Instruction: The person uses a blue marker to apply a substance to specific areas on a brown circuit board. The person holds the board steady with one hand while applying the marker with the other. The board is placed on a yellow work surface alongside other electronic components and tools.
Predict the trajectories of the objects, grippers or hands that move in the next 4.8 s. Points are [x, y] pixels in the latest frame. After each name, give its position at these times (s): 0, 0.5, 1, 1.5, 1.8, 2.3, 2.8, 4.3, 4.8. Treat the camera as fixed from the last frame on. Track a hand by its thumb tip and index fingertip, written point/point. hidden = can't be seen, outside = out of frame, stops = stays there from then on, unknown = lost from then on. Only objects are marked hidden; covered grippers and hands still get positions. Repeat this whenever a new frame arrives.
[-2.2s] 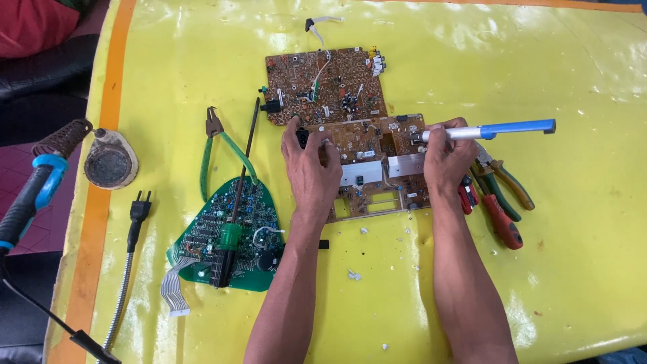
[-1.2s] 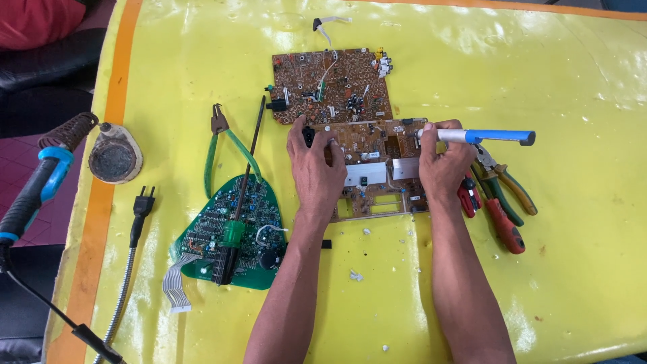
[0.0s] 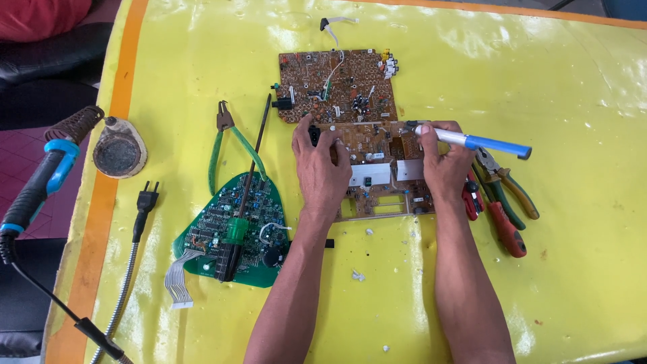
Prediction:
blue and white marker-like tool: [471, 142] [472, 139] [472, 139] [483, 138] [487, 137] [485, 141] [490, 138] [460, 129] [456, 130]
right hand: [424, 125]/[422, 128] [424, 126]/[421, 128] [423, 126]/[419, 130] [435, 127]/[429, 132] [442, 126]/[437, 132] [443, 125]/[440, 131] [445, 125]/[439, 129] [409, 130]/[409, 138] [408, 133]/[407, 141]

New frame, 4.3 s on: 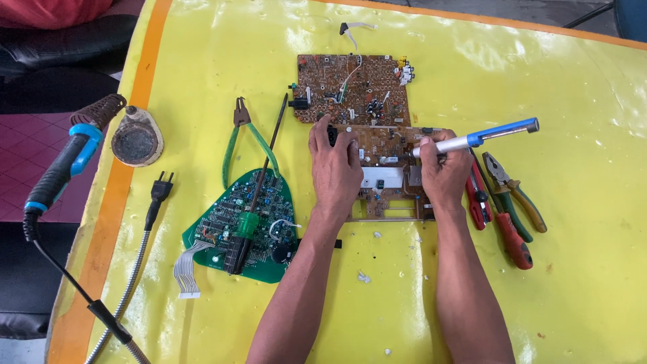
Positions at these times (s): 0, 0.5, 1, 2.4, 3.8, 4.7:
blue and white marker-like tool: [474, 139] [471, 139] [465, 151] [454, 147] [459, 150] [460, 147]
right hand: [424, 136]/[423, 145] [422, 139]/[421, 148] [417, 136]/[416, 140] [403, 139]/[406, 143] [408, 137]/[411, 141] [410, 134]/[414, 137]

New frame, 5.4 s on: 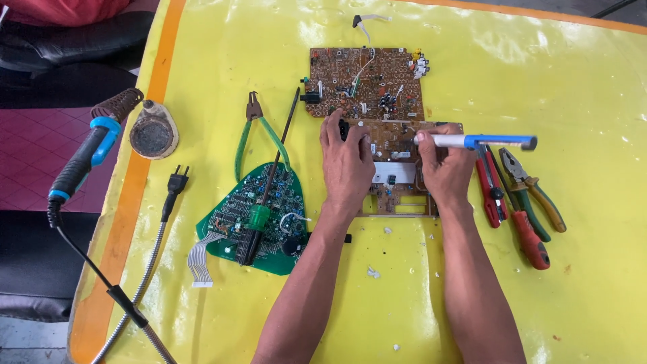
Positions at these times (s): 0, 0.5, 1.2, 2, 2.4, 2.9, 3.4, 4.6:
blue and white marker-like tool: [473, 142] [477, 145] [479, 140] [485, 135] [498, 141] [484, 138] stops
left hand: [365, 139]/[365, 132] [364, 140]/[365, 132] [382, 147]/[367, 132] [387, 149]/[367, 133] [385, 148]/[366, 134] [388, 148]/[367, 134] [387, 148]/[366, 133] [362, 145]/[368, 132]
right hand: [423, 130]/[426, 135] [431, 128]/[433, 131] [433, 129]/[434, 137] [434, 129]/[434, 140] [442, 130]/[440, 139] [435, 127]/[437, 137] [433, 128]/[435, 139] [433, 128]/[432, 139]

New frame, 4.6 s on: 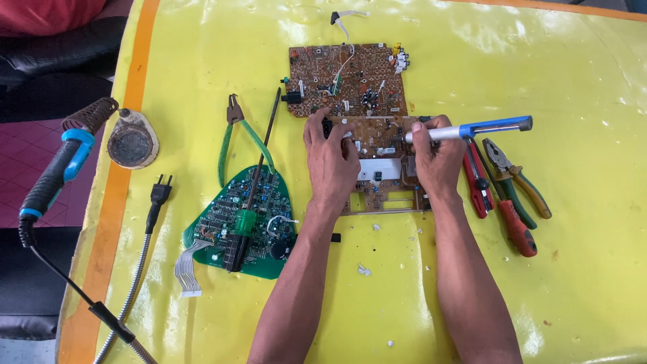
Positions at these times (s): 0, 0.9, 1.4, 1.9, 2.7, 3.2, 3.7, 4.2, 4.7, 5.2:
blue and white marker-like tool: [467, 130] [507, 149] [494, 148] [455, 171] [462, 174] [450, 174] [442, 178] [448, 169] [450, 150] [445, 146]
brown circuit board with silver heat sinks: [387, 167] [414, 138] [406, 133] [400, 131] [403, 133] [404, 133] [404, 132] [401, 134] [395, 142] [390, 149]
left hand: [346, 143]/[351, 130] [367, 126]/[346, 108] [357, 124]/[346, 113] [355, 124]/[345, 113] [359, 125]/[348, 120] [361, 124]/[349, 120] [361, 125]/[349, 121] [358, 123]/[345, 118] [359, 121]/[322, 120] [358, 137]/[320, 116]
right hand: [415, 123]/[415, 134] [495, 107]/[539, 93] [488, 113]/[518, 89] [420, 139]/[428, 112] [409, 136]/[414, 130] [399, 136]/[403, 125] [393, 139]/[399, 131] [395, 134]/[400, 127] [393, 132]/[395, 129] [390, 134]/[392, 134]

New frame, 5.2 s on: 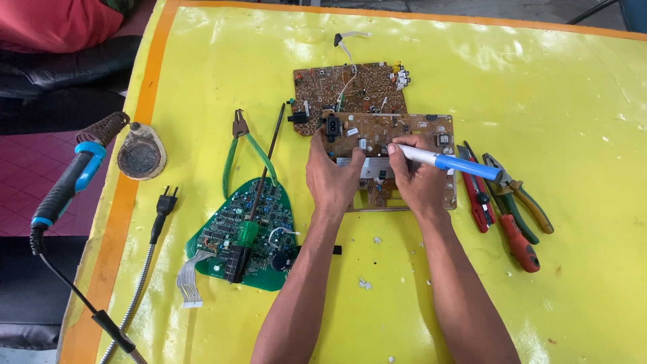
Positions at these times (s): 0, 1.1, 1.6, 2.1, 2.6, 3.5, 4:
blue and white marker-like tool: [444, 161] [433, 156] [468, 150] [502, 148] [501, 134] [508, 135] [508, 141]
left hand: [359, 151]/[321, 131] [362, 153]/[317, 125] [370, 153]/[368, 123] [384, 155]/[380, 147] stops
right hand: [390, 149]/[392, 149] [385, 143]/[387, 143] [411, 137]/[412, 132] [445, 136]/[447, 135] [447, 141]/[444, 143] stops

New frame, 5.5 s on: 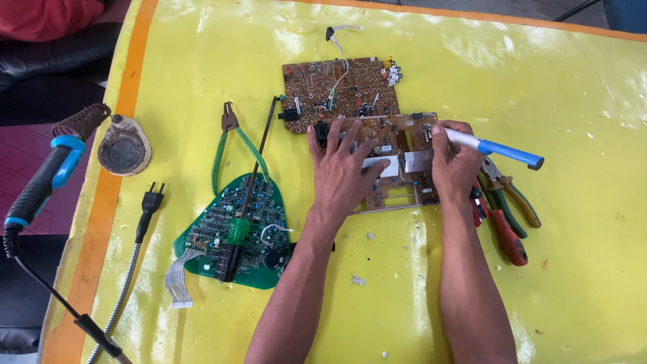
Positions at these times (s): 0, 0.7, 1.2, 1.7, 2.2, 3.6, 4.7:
blue and white marker-like tool: [485, 147] [493, 143] [497, 139] [491, 135] [454, 147] [449, 157] [461, 143]
left hand: [389, 160]/[374, 145] [384, 179]/[367, 142] stops
right hand: [435, 126]/[437, 125] [436, 135]/[434, 138] [440, 137]/[437, 142] [438, 138]/[437, 144] [397, 140]/[398, 142] [399, 138]/[400, 138] [404, 137]/[401, 137]

